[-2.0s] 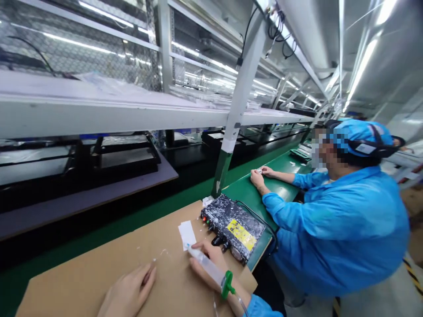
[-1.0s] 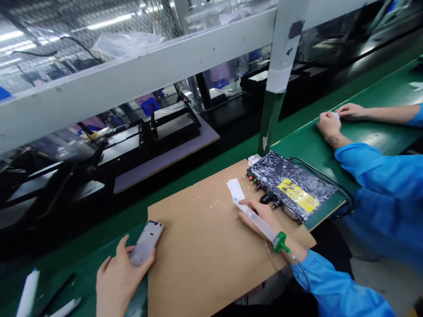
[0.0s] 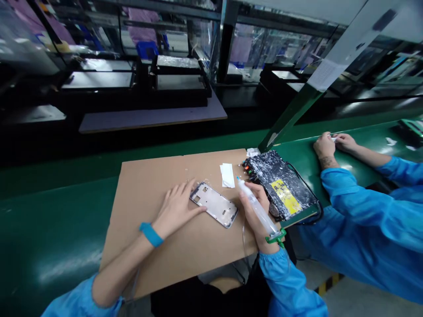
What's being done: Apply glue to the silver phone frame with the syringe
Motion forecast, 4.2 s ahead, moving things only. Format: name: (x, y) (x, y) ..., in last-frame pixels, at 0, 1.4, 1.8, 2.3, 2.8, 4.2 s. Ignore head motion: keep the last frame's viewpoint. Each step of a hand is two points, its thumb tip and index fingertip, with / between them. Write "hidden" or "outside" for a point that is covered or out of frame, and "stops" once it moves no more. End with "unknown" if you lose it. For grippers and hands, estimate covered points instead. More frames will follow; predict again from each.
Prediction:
silver phone frame: (214, 204) (199, 215) (204, 220) (212, 232) (213, 234) (215, 234)
glue syringe with green cap: hidden hidden (261, 212) (245, 204) (238, 211) (241, 211)
left hand: (204, 207)/(199, 183) (199, 192)/(197, 181) (199, 199)/(199, 186) (210, 214)/(207, 189) stops

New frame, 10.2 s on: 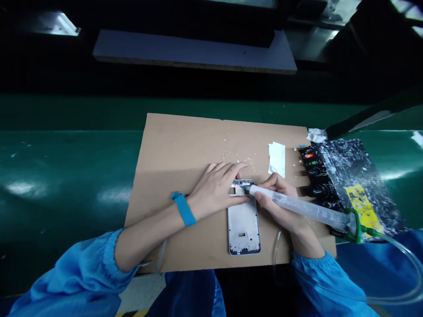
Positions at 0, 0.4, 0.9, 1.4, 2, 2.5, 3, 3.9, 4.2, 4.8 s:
silver phone frame: (243, 217) (243, 217) (243, 217) (243, 216) (243, 217) (243, 216) (243, 216) (243, 216) (243, 215) (215, 152)
glue syringe with green cap: (301, 207) (299, 206) (299, 207) (295, 207) (294, 207) (293, 205) (292, 206) (292, 206) (294, 205) (312, 212)
left hand: (249, 198)/(248, 167) (250, 197)/(248, 167) (250, 198)/(249, 167) (250, 197)/(249, 167) (249, 199)/(248, 167) (249, 197)/(247, 168) (248, 197)/(248, 169) (248, 197)/(247, 169) (249, 199)/(246, 168) (216, 137)/(204, 102)
right hand: (253, 193)/(263, 194) (252, 193)/(261, 194) (252, 194)/(261, 194) (250, 193)/(259, 193) (250, 193)/(259, 194) (250, 193)/(258, 191) (250, 193)/(258, 192) (249, 192)/(256, 192) (252, 192)/(258, 192) (271, 187)/(270, 184)

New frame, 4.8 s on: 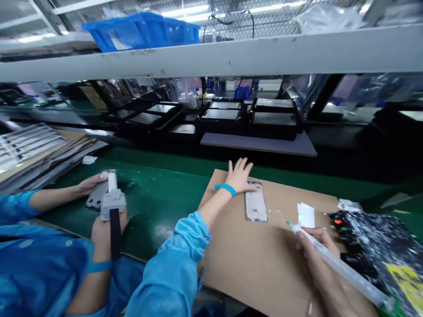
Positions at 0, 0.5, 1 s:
silver phone frame: (255, 202) (252, 164) (252, 164)
glue syringe with green cap: (344, 269) (336, 265) (357, 278)
left hand: (258, 188)/(252, 165) (253, 188)/(249, 183) (253, 194)/(251, 181)
right hand: (297, 229)/(303, 235) (300, 226)/(302, 231) (315, 233)/(316, 238)

